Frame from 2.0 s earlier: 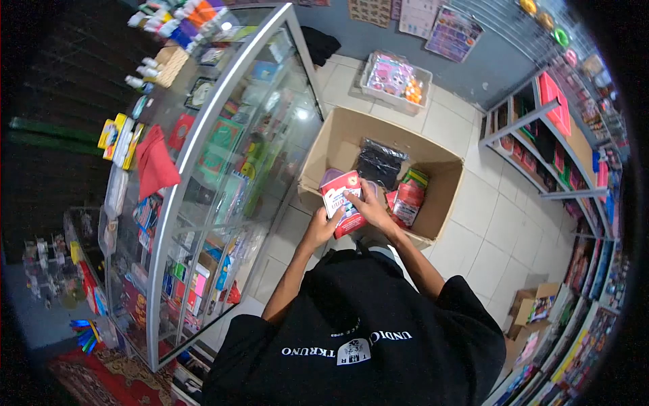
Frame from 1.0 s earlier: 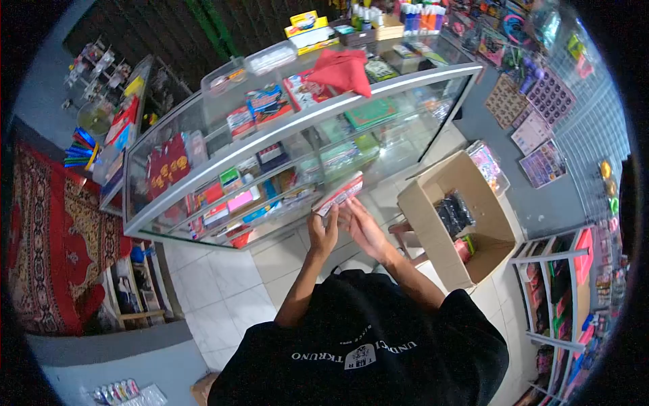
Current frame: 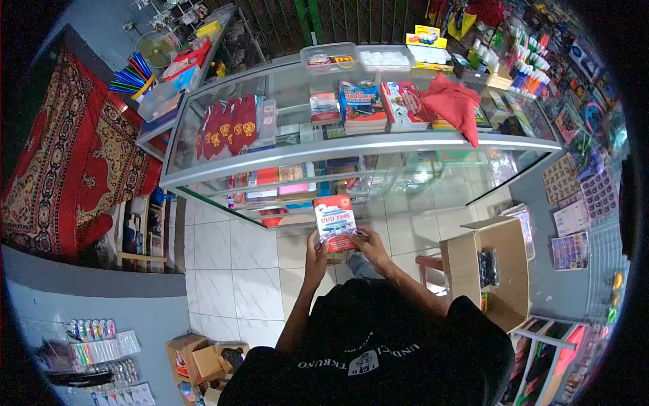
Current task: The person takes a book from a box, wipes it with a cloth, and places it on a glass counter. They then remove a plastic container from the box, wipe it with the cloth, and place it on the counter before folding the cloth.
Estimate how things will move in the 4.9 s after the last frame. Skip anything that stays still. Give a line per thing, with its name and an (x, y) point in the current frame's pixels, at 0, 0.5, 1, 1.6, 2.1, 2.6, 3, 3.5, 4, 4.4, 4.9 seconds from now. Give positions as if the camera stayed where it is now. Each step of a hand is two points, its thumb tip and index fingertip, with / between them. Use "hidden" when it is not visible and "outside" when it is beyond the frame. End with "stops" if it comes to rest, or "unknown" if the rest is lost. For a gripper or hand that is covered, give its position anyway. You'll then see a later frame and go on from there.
red and white UUD 1945 booklets: (336, 223) (321, 185) (313, 123) (319, 115) (323, 108) stops
left hand: (326, 242)/(319, 230) (310, 188)/(303, 179) (305, 128)/(301, 125) (316, 132)/(305, 121) (322, 119)/(310, 109) (324, 120)/(315, 111) (326, 118)/(316, 111) (325, 124)/(311, 107) (323, 186)/(324, 180) (334, 205)/(339, 196) (319, 237)/(313, 238)
right hand: (350, 236)/(351, 231) (343, 199)/(341, 191) (387, 222)/(388, 218) (397, 246)/(398, 246) (396, 237)/(397, 238) (391, 247)/(390, 247) (391, 239)/(392, 241) (392, 245)/(390, 248) (381, 261)/(381, 262) (384, 265)/(384, 268) (398, 280)/(398, 281)

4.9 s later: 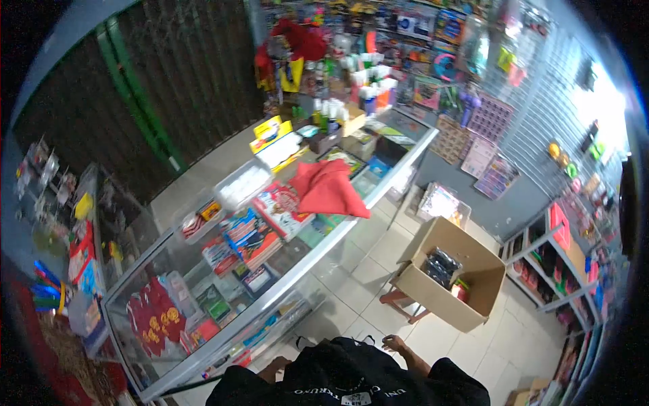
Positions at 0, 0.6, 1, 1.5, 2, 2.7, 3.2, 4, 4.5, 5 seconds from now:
red and white UUD 1945 booklets: hidden (458, 299) (458, 299) (458, 299) (458, 299) (458, 299) (456, 296) (460, 272) (464, 248) (458, 256)
left hand: (293, 358)/(289, 361) (355, 320)/(350, 319) (370, 314)/(366, 309) (415, 260)/(417, 250) (428, 241)/(424, 232) (426, 242)/(424, 231) (427, 242)/(424, 231) (445, 244)/(442, 232) (462, 247)/(460, 246) (452, 253)/(448, 253)
right hand: (381, 341)/(382, 340) (418, 363)/(415, 363) (421, 364)/(418, 365) (437, 364)/(434, 365) (509, 289)/(509, 289) (468, 282)/(463, 282) (460, 292)/(452, 292) (466, 277)/(464, 275) (467, 258)/(463, 259) (465, 259)/(463, 257)

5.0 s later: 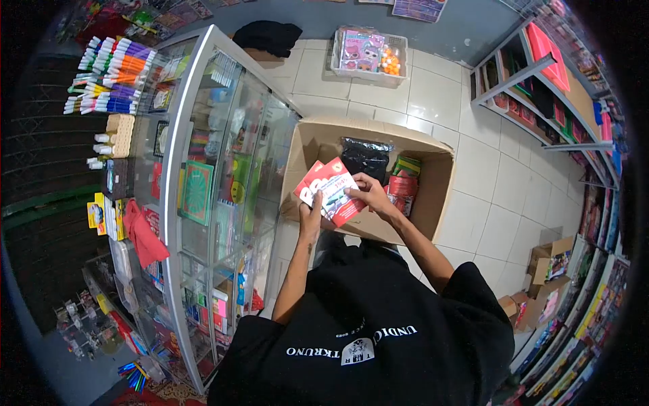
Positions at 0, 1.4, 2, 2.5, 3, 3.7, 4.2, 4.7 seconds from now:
red and white UUD 1945 booklets: (332, 192) (194, 344) (187, 348) (190, 355) (176, 357) (181, 360) (180, 363) (176, 367)
red cloth: (144, 235) (138, 247) (179, 327) (192, 335) (190, 343) (164, 327) (146, 280) (151, 283)
left hand: (318, 193)/(320, 187) (180, 337)/(187, 331) (176, 342)/(175, 337) (181, 349)/(178, 339) (166, 348)/(167, 346) (168, 351)/(168, 351) (167, 355)/(167, 354) (163, 360)/(163, 356)
right hand: (347, 191)/(347, 184) (147, 272)/(135, 262) (179, 350)/(169, 344) (203, 356)/(190, 357) (194, 359)/(181, 360) (147, 344)/(142, 334) (153, 303)/(142, 299) (183, 365)/(177, 368)

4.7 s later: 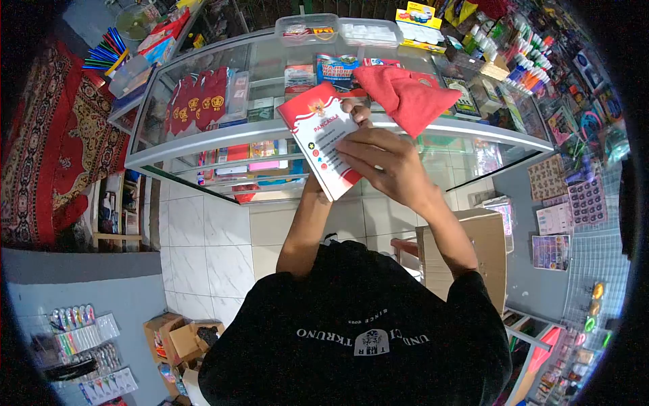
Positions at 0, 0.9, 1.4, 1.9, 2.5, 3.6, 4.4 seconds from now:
red and white UUD 1945 booklets: (324, 140) (332, 137) (325, 135) (323, 143) (324, 190) (287, 162) (295, 88)
left hand: (327, 107)/(348, 111) (314, 113)/(355, 114) (311, 114)/(349, 111) (317, 114)/(340, 117) (313, 205)/(313, 198) (273, 159)/(277, 161) (290, 97)/(277, 88)
right hand: (355, 162)/(346, 149) (353, 161)/(349, 147) (346, 161)/(343, 148) (337, 168)/(339, 148) (340, 195)/(335, 187) (328, 191)/(325, 190) (368, 242)/(369, 244)

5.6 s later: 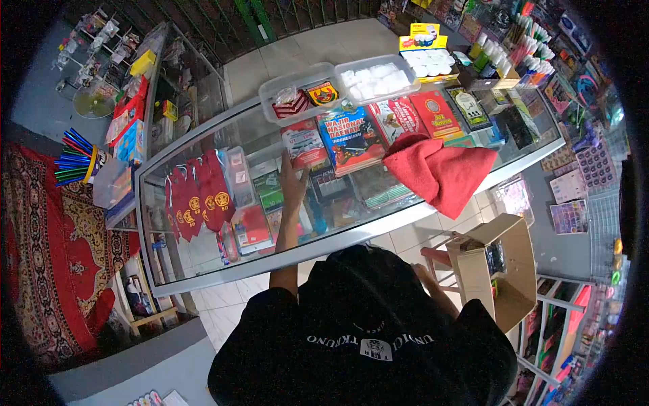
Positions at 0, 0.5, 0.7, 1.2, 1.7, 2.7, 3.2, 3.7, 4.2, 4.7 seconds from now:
left hand: (311, 165)/(286, 150) (314, 241)/(307, 233) (332, 266)/(329, 261) (318, 288)/(318, 290) (386, 278)/(382, 277) (490, 287)/(506, 281) (482, 280)/(488, 283) stops
right hand: (410, 264)/(409, 267) (406, 279)/(406, 282) (404, 294)/(406, 295) (419, 293)/(417, 294) (432, 337)/(430, 337) (486, 326)/(478, 330) (489, 304)/(487, 305) (476, 302)/(481, 296) (485, 298)/(483, 298) (477, 295)/(483, 289)

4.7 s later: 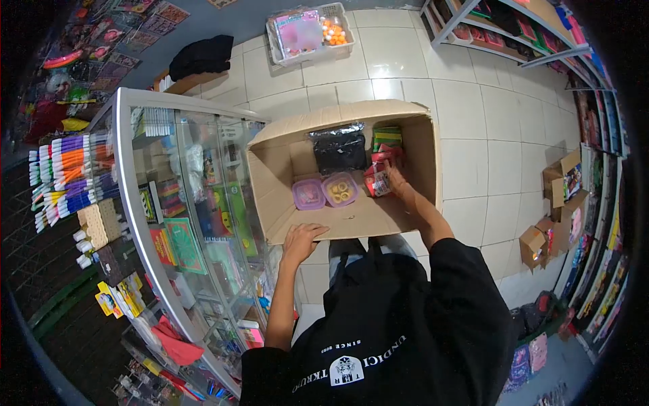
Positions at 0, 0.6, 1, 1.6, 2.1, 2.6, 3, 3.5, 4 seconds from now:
red and white UUD 1945 booklets: (378, 180) (371, 181) (315, 197) (255, 304) (265, 343) (270, 351) (274, 359) (258, 382) (269, 373)
left hand: (315, 243)/(327, 229) (322, 246)/(326, 229) (300, 228)/(303, 215) (240, 310)/(241, 295) (251, 340)/(250, 334) (258, 355)/(261, 341) (265, 355)/(267, 346) (261, 376)/(252, 369) (268, 372)/(264, 364)
right hand: (377, 179)/(376, 164) (381, 175)/(380, 165) (341, 200)/(340, 184) (272, 281)/(267, 272) (264, 324)/(262, 317) (267, 337)/(265, 332) (271, 347)/(261, 337) (264, 351)/(267, 354) (276, 358)/(271, 350)

